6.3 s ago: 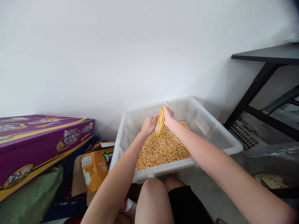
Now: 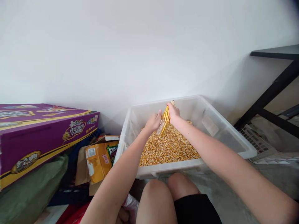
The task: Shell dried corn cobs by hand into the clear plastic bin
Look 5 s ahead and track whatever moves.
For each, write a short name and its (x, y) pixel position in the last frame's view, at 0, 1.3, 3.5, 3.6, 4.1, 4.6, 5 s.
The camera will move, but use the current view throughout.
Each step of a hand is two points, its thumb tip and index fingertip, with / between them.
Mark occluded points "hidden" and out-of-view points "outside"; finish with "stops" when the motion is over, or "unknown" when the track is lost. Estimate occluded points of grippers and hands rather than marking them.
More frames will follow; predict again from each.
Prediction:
left hand: (163, 110)/(162, 123) (165, 111)/(163, 122) (163, 109)/(161, 119) (163, 108)/(162, 119) (165, 108)/(162, 120) (159, 109)/(160, 116) (169, 112)/(163, 120)
right hand: (167, 104)/(168, 107) (166, 104)/(167, 107) (162, 108)/(162, 111) (162, 107)/(163, 111) (163, 107)/(165, 110) (163, 105)/(165, 108) (168, 105)/(169, 108)

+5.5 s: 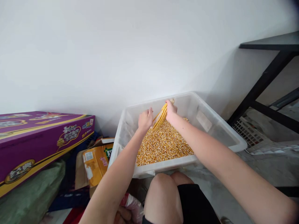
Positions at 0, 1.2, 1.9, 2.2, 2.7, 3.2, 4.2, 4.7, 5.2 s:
dried yellow corn cob: (162, 116) (163, 112) (163, 111) (163, 112) (164, 110) (164, 110) (165, 111) (165, 118) (162, 113)
left hand: (153, 110)/(154, 114) (161, 113)/(156, 119) (164, 112)/(157, 119) (165, 114)/(160, 121) (166, 114)/(160, 118) (165, 114)/(159, 117) (167, 115)/(159, 117) (166, 117)/(163, 119) (158, 119)/(155, 117)
right hand: (165, 101)/(165, 105) (167, 102)/(167, 104) (166, 103)/(166, 106) (166, 104)/(166, 107) (168, 102)/(169, 106) (167, 102)/(167, 104) (167, 103)/(168, 104) (169, 104)/(169, 106) (172, 99)/(175, 99)

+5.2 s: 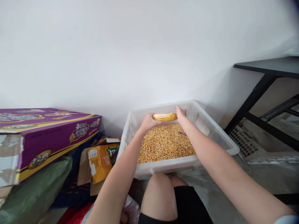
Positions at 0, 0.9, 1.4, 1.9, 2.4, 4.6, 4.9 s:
dried yellow corn cob: (165, 117) (164, 127) (165, 128) hidden hidden (143, 116) (134, 120)
left hand: (163, 122)/(159, 120) (164, 106)/(164, 112) (165, 109)/(166, 114) unknown
right hand: (175, 105)/(178, 106) (168, 106)/(162, 113) (169, 109)/(165, 113) (164, 110)/(162, 115) (163, 108)/(161, 115) (164, 158)/(161, 156) (162, 161)/(160, 161)

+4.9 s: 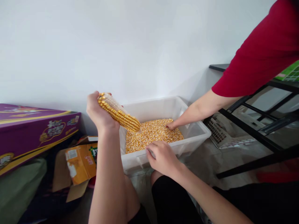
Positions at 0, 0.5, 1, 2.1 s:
dried yellow corn cob: (119, 113) (123, 115) hidden (150, 117)
right hand: (148, 151)/(146, 152) (148, 151)/(145, 151) (153, 125)/(151, 125) (152, 106)/(147, 114)

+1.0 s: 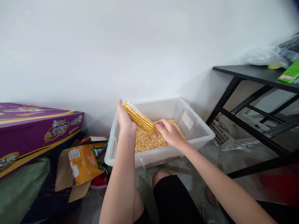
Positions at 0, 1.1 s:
right hand: (158, 126)/(155, 126) (156, 107)/(151, 114)

